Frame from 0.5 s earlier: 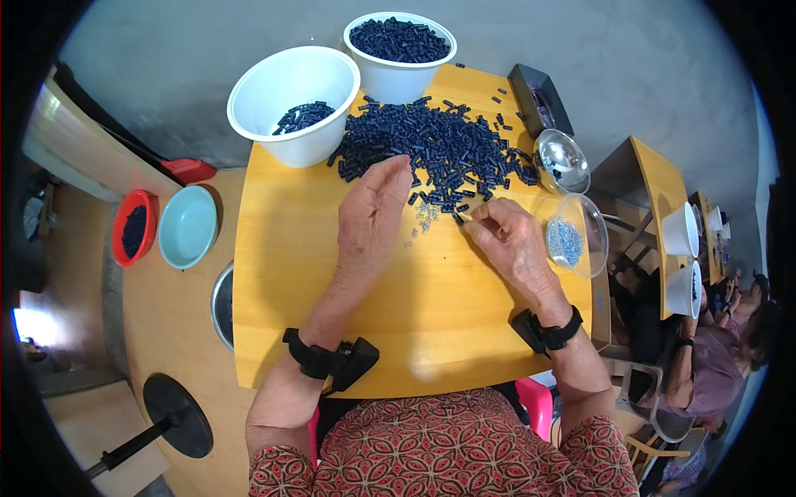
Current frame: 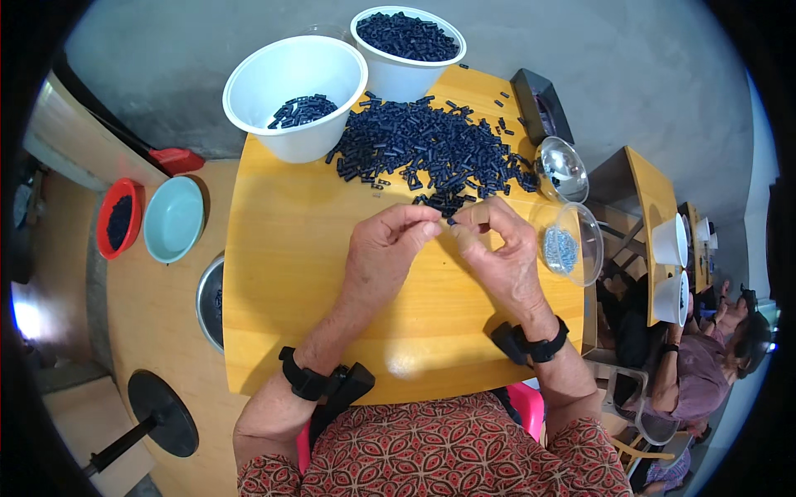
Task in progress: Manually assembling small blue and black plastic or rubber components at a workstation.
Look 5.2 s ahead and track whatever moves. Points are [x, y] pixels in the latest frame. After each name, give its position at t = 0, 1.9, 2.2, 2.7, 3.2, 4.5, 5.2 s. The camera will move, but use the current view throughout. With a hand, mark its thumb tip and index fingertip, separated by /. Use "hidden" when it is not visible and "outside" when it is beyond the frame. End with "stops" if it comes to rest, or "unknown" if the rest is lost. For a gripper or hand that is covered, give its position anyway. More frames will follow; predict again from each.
small dark blue plastic piece: [450, 221] [434, 224] [434, 222] [443, 232] [451, 236] [445, 233] [433, 224]
left hand: [430, 226]/[434, 215] [438, 233]/[438, 229] [431, 232]/[430, 222] [440, 242]/[440, 233] [448, 246]/[448, 237] [439, 241]/[440, 231] [436, 241]/[440, 234]
right hand: [458, 231]/[464, 224] [476, 232]/[478, 215] [482, 234]/[476, 224] [471, 233]/[470, 223] [466, 240]/[465, 223] [457, 241]/[456, 229] [450, 250]/[451, 233]

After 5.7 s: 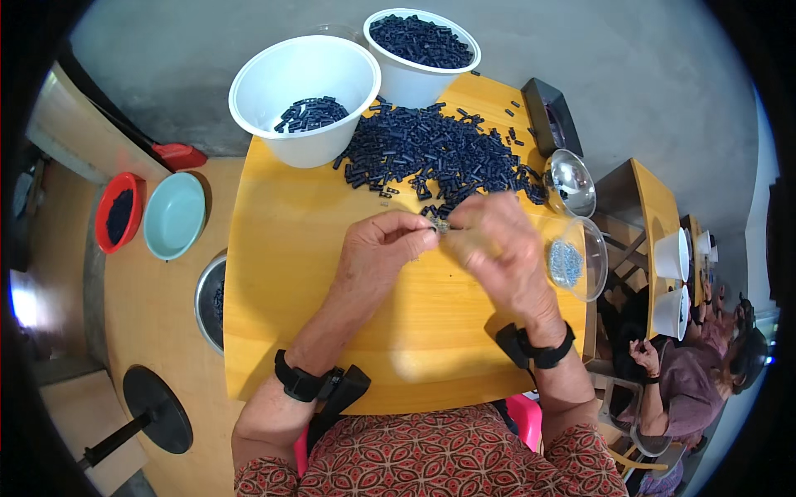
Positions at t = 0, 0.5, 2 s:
small dark blue plastic piece: [432, 229] [415, 214] [426, 212]
left hand: [434, 242]/[434, 235] [415, 224]/[412, 214] [422, 224]/[419, 213]
right hand: [464, 238]/[464, 224] [445, 197]/[444, 191] [450, 217]/[452, 213]

